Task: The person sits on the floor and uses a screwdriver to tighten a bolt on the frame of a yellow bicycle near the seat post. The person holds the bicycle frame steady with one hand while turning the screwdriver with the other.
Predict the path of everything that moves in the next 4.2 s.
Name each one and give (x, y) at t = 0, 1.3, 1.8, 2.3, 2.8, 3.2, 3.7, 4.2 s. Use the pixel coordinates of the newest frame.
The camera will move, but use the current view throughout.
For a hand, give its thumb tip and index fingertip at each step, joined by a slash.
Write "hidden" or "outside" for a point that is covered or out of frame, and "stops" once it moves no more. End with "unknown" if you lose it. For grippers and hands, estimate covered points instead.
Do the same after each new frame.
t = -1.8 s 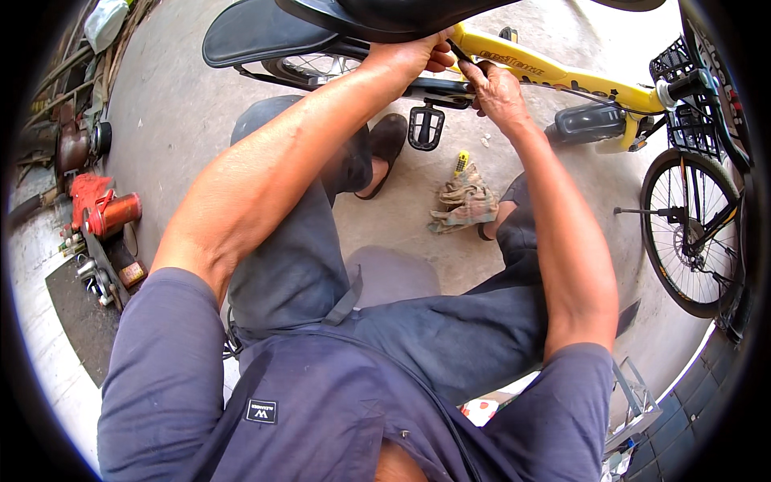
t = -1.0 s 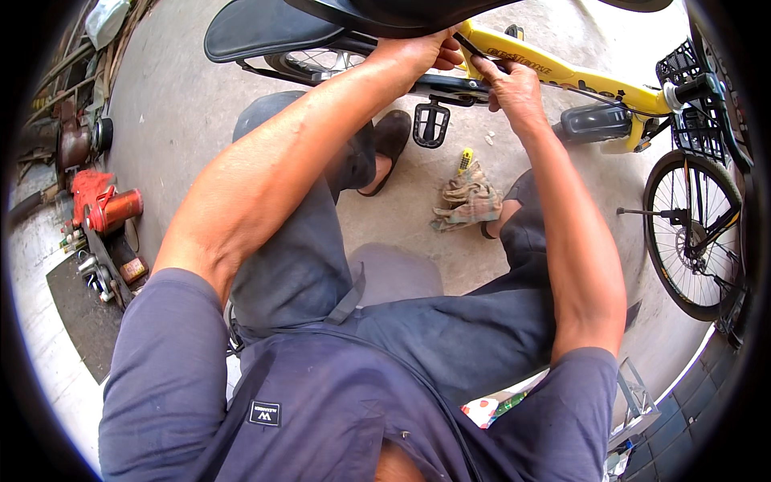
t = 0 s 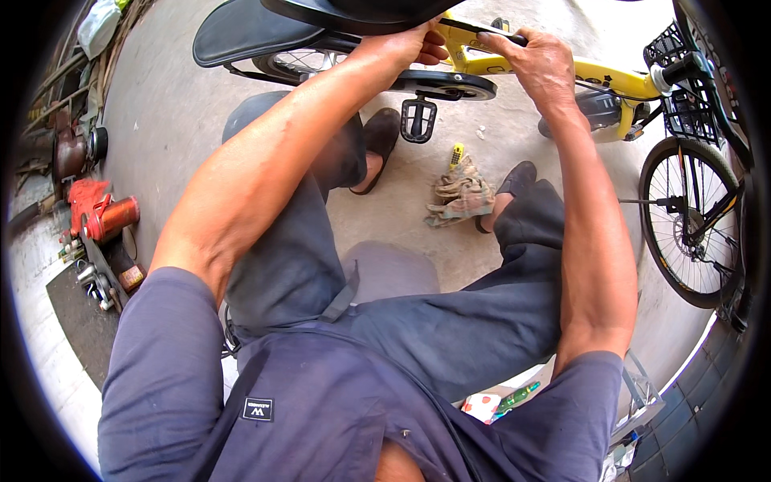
dark metal wrench: (479, 30) (480, 20) (478, 28) (478, 34) (456, 50) (453, 46) (456, 47) (464, 38)
right hand: (479, 39)/(509, 49) (488, 23)/(517, 30) (489, 34)/(497, 32) (492, 42)/(498, 43) (455, 57)/(463, 62) (451, 51)/(453, 57) (452, 55)/(460, 61) (471, 48)/(486, 51)

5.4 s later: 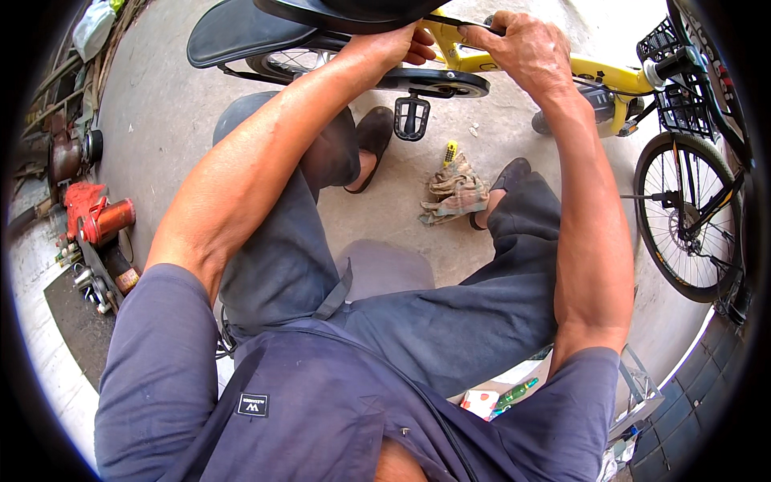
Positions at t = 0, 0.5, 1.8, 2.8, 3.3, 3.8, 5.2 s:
dark metal wrench: (460, 23) (461, 23) (452, 46) (440, 51) (431, 49) (425, 46) (433, 44)
left hand: (416, 12)/(425, 41) (422, 11)/(428, 38) (439, 22)/(431, 36) (430, 30)/(424, 38) (422, 33)/(418, 40) (420, 33)/(413, 34) (423, 27)/(413, 30)
right hand: (462, 35)/(493, 37) (464, 35)/(489, 36) (448, 51)/(457, 65) (432, 54)/(435, 59) (433, 64)/(430, 69) (430, 65)/(429, 65) (435, 56)/(441, 53)

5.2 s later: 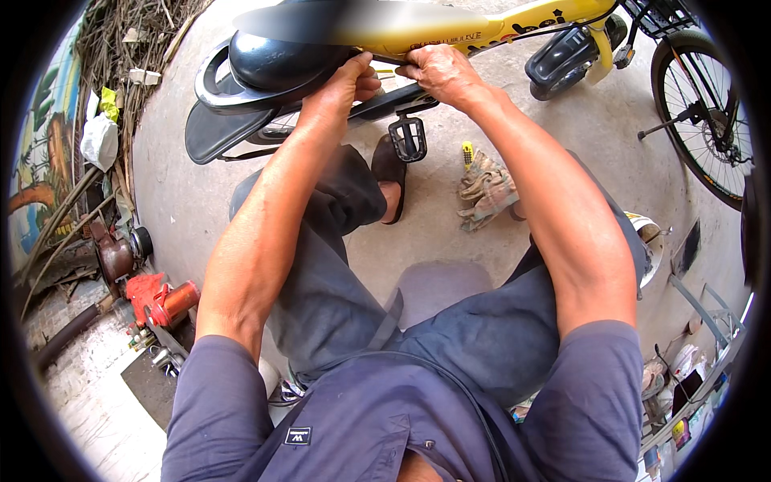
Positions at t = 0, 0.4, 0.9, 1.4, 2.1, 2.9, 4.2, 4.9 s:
dark metal wrench: (395, 61) (396, 61) (404, 40) (399, 36) (395, 32) (407, 36) (411, 48) (398, 62)
left hand: (370, 54)/(366, 60) (368, 42)/(367, 50) (365, 34)/(376, 51) (360, 36)/(376, 53) (362, 37)/(380, 52) (364, 39)/(378, 52) (368, 65)/(374, 59) (364, 57)/(368, 58)
right hand: (401, 73)/(407, 65) (408, 70)/(416, 64) (420, 43)/(437, 38) (411, 36)/(433, 30) (407, 31)/(431, 22) (422, 33)/(433, 29) (433, 52)/(436, 47) (407, 68)/(409, 66)

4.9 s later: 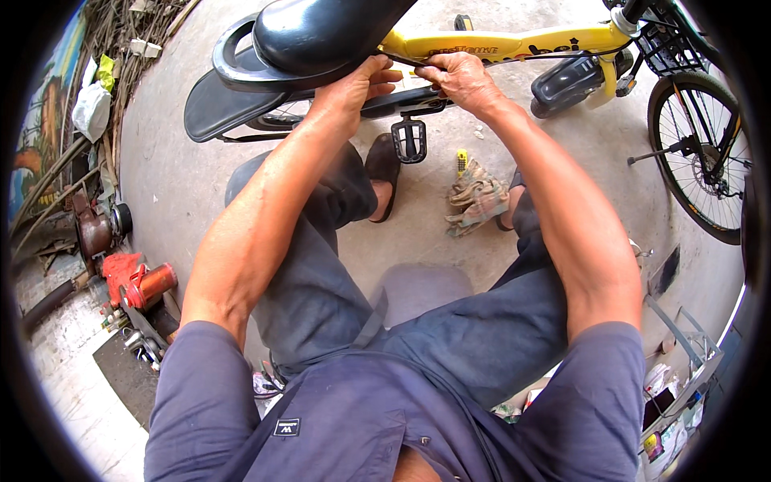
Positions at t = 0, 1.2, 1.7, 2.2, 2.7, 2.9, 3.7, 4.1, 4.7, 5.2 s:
dark metal wrench: (412, 64) (411, 60) (418, 59) (423, 47) (422, 40) (421, 39) (423, 38) (428, 50) (408, 68) (407, 61)
left hand: (384, 55)/(386, 56) (380, 52)/(385, 55) (383, 44)/(382, 45) (384, 37)/(385, 45) (381, 37)/(386, 51) (380, 36)/(386, 54) (380, 37)/(391, 54) (388, 47)/(394, 57) (387, 53)/(388, 57) (381, 53)/(386, 60)
right hand: (421, 71)/(421, 69) (421, 69)/(427, 70) (424, 65)/(432, 63) (442, 52)/(452, 48) (440, 46)/(461, 44) (439, 44)/(462, 44) (441, 47)/(457, 43) (451, 58)/(460, 52) (415, 82)/(422, 80) (417, 73)/(416, 68)

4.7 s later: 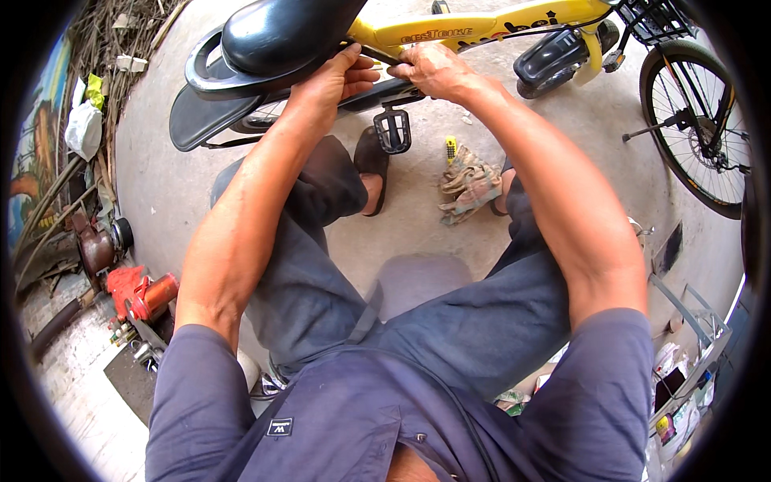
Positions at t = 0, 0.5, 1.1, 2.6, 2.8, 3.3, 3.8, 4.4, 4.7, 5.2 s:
dark metal wrench: (384, 58) (382, 52) (383, 49) hidden (386, 34) (386, 34) (376, 25) (378, 25) (378, 29) (380, 39)
left hand: (358, 46)/(361, 50) (352, 46)/(359, 53) (355, 37)/(360, 46) (333, 1)/outside outside outside outside outside outside outside
right hand: (391, 71)/(400, 69) (393, 62)/(393, 57) (391, 55)/(393, 53) (401, 34)/(421, 37) (407, 27)/(423, 29) (410, 27)/(419, 24) (399, 20)/(410, 17) (395, 26)/(419, 23) (402, 29)/(421, 28) (397, 44)/(420, 47)

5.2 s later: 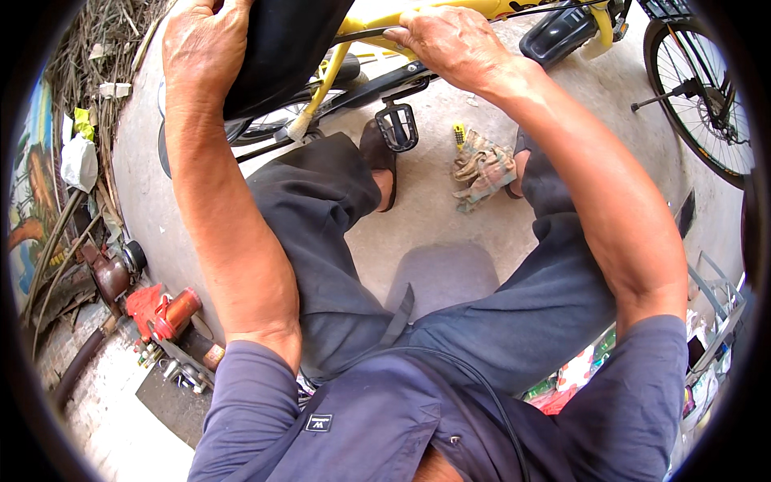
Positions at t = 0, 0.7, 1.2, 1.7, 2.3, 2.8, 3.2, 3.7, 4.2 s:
dark metal wrench: (373, 33) (389, 31) (376, 22) (371, 16) (368, 16) (371, 14) (376, 15) (384, 28) (381, 32)
right hand: (393, 36)/(418, 36) (413, 31)/(433, 30) (407, 23)/(433, 18) (399, 9)/(411, 3) (400, 9)/(410, 6) (407, 8)/(409, 5) (410, 9)/(411, 5) (414, 30)/(433, 29) (409, 36)/(427, 36)

